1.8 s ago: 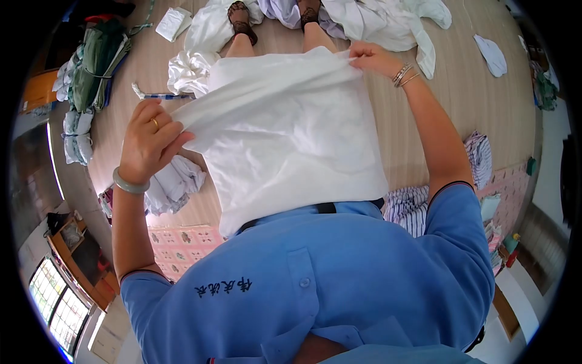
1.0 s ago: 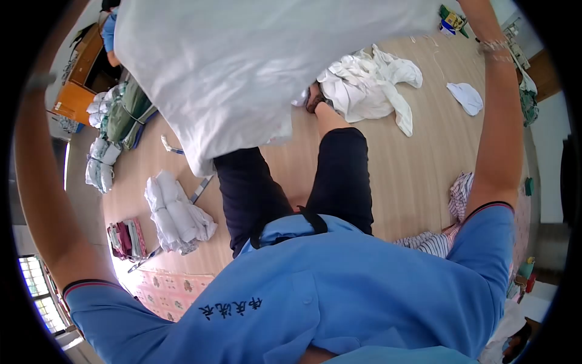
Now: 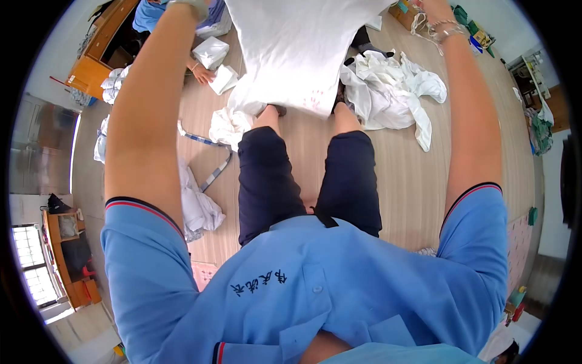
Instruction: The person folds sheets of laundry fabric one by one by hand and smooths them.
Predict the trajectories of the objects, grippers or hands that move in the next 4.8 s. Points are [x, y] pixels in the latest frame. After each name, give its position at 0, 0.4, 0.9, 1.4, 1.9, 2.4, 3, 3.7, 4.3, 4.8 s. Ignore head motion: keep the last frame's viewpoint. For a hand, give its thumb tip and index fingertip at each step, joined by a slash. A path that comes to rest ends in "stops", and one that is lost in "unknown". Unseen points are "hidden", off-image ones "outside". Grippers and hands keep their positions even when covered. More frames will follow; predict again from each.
white pillowcase: [296, 50] [314, 115] [303, 268] [313, 215] [312, 161] [318, 170] [304, 187] [314, 113] [304, 173] [306, 162]
left hand: outside [203, 141]/[213, 124] [217, 294]/[232, 289] [215, 159]/[224, 155] [258, 175]/[264, 176] [273, 178]/[271, 183] [249, 226]/[252, 229] [241, 82]/[252, 82] [247, 188]/[253, 190] [247, 154]/[245, 152]
right hand: outside [440, 145]/[435, 133] [413, 281]/[405, 281] [429, 151]/[422, 138] [368, 169]/[361, 169] [386, 181]/[379, 179] [377, 211]/[375, 211] [394, 100]/[383, 93] [369, 174]/[363, 175] [370, 152]/[375, 153]

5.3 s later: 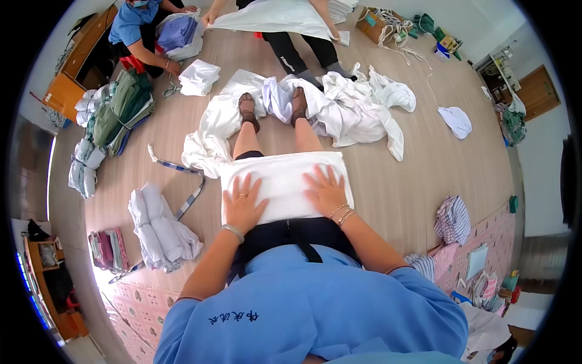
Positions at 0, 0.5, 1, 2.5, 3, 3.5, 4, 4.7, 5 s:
white pillowcase: [286, 187] [285, 184] [286, 182] [287, 108] [295, 215] [291, 207] [293, 187] [283, 171] [284, 168]
left hand: [266, 200]/[258, 178] [267, 219]/[277, 199] [295, 206]/[307, 188] [245, 143]/[247, 135] [248, 225]/[262, 217] [266, 195]/[263, 193] [256, 202]/[270, 192] [253, 183]/[256, 192] [257, 173]/[254, 170]
right hand: [308, 191]/[311, 173] [346, 188]/[347, 194] [333, 66]/[348, 52] [324, 129]/[320, 124] [326, 217]/[320, 206] [297, 186]/[299, 189] [325, 188]/[312, 184] [310, 174]/[308, 180] [304, 171]/[302, 171]

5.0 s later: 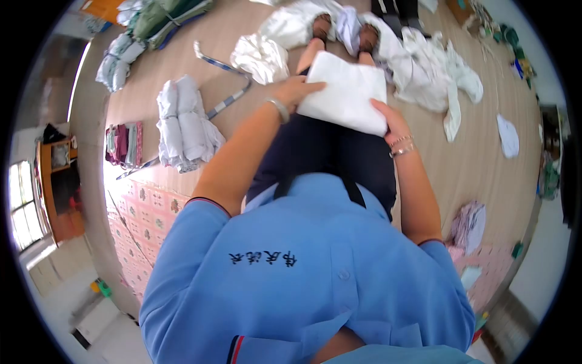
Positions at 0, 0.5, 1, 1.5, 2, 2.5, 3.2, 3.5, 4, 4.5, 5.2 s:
white pillowcase: [346, 93] [300, 71] [220, 24] [231, 22] stops
white pillowcase: [260, 58] [260, 58] [260, 58] [260, 58] [271, 26] [356, 6] [393, 43] [358, 121] [331, 240] [352, 128] [349, 117]
left hand: [325, 81]/[320, 79] [220, 85]/[263, 67] [193, 19]/[197, 15] [211, 6]/[209, 5] [259, 24]/[267, 16] outside [217, 10]/outside [198, 123]/[212, 113] [135, 242]/[158, 231] [246, 44]/[251, 46] [260, 51]/[272, 61]
right hand: [375, 99]/[369, 100] [352, 91]/[362, 66] [314, 45]/[311, 39] [304, 65]/[305, 67] [295, 37]/[299, 31] outside [489, 140]/[487, 135] [449, 209]/[448, 205] [455, 313]/[453, 313] [466, 126]/[461, 124] [444, 122]/[430, 127]

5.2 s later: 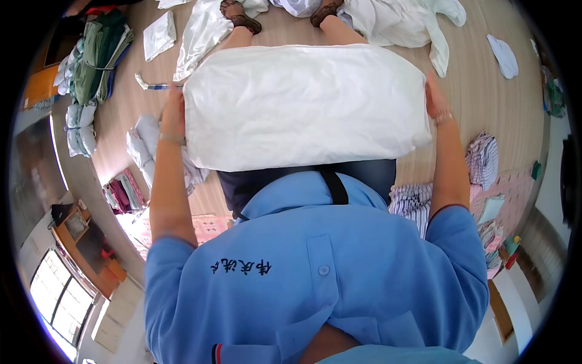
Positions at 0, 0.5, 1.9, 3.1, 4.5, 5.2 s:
white pillowcase: [307, 107] [311, 120] [320, 127] [279, 119] [285, 88] [291, 106]
left hand: [179, 83]/[198, 83] [181, 160]/[190, 162] [183, 163]/[191, 167] [235, 166]/[251, 172] [213, 142]/[219, 146] [215, 92]/[215, 90]
right hand: [430, 71]/[414, 77] [443, 135]/[436, 132] [427, 161]/[428, 159] [291, 52]/[297, 47] [377, 129]/[373, 127] [360, 92]/[362, 77]

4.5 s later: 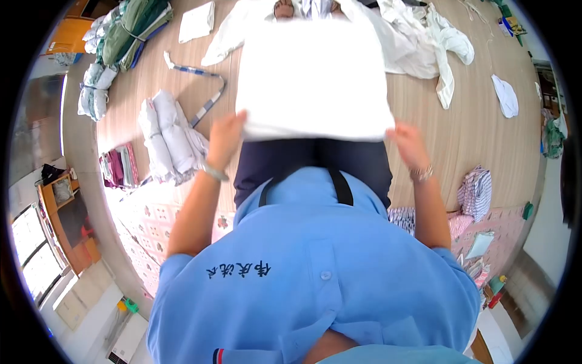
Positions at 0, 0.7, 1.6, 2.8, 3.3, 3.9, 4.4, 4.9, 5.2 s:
white pillowcase: [315, 80] [315, 99] [317, 118] [316, 95] [299, 54] [299, 112] [289, 81] [298, 67] [311, 122]
left hand: [242, 108]/[244, 117] [256, 66]/[253, 68] [252, 135]/[268, 120] [292, 109]/[282, 87] [269, 50]/[272, 39] [272, 118]/[281, 110] [266, 84]/[265, 93] [281, 64]/[277, 46] [268, 114]/[292, 82]
right hand: [389, 126]/[385, 125] [378, 92]/[380, 84] [377, 137]/[369, 124] [380, 91]/[386, 79] [315, 18]/[303, 18] [331, 124]/[320, 115] [316, 84]/[310, 96] [325, 60]/[322, 49] [319, 119]/[316, 67]

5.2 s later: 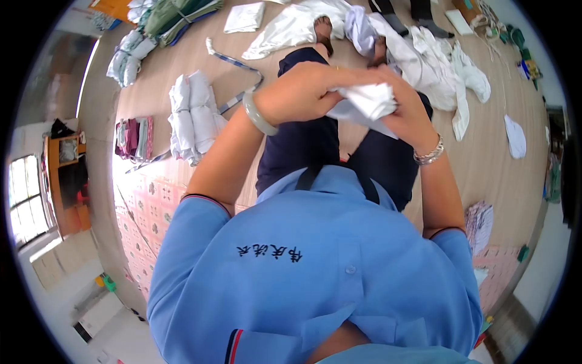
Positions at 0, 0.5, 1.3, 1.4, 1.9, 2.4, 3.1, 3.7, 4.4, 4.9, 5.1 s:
white pillowcase: [364, 105] [286, 19] [244, 13] stops
white pillowcase: [291, 25] [291, 25] [307, 9] [316, 16] [347, 18] [422, 122] [316, 113] [410, 23] outside outside [440, 15]
left hand: [333, 88]/[359, 66] [266, 16]/[267, 13] [269, 29]/[259, 26] [275, 42]/[269, 42] [336, 21]/[347, 33] [414, 80]/[422, 69] [290, 175]/[306, 167] [395, 16]/[412, 1] unknown
right hand: [370, 104]/[376, 62] [304, 6]/[307, 12] [338, 23]/[338, 23] [347, 19]/[345, 17] [394, 79]/[395, 77] [432, 113]/[428, 108] [320, 97]/[317, 91] [423, 57]/[428, 58] [452, 55]/[449, 48] [541, 94]/[545, 88] [506, 155]/[507, 147]

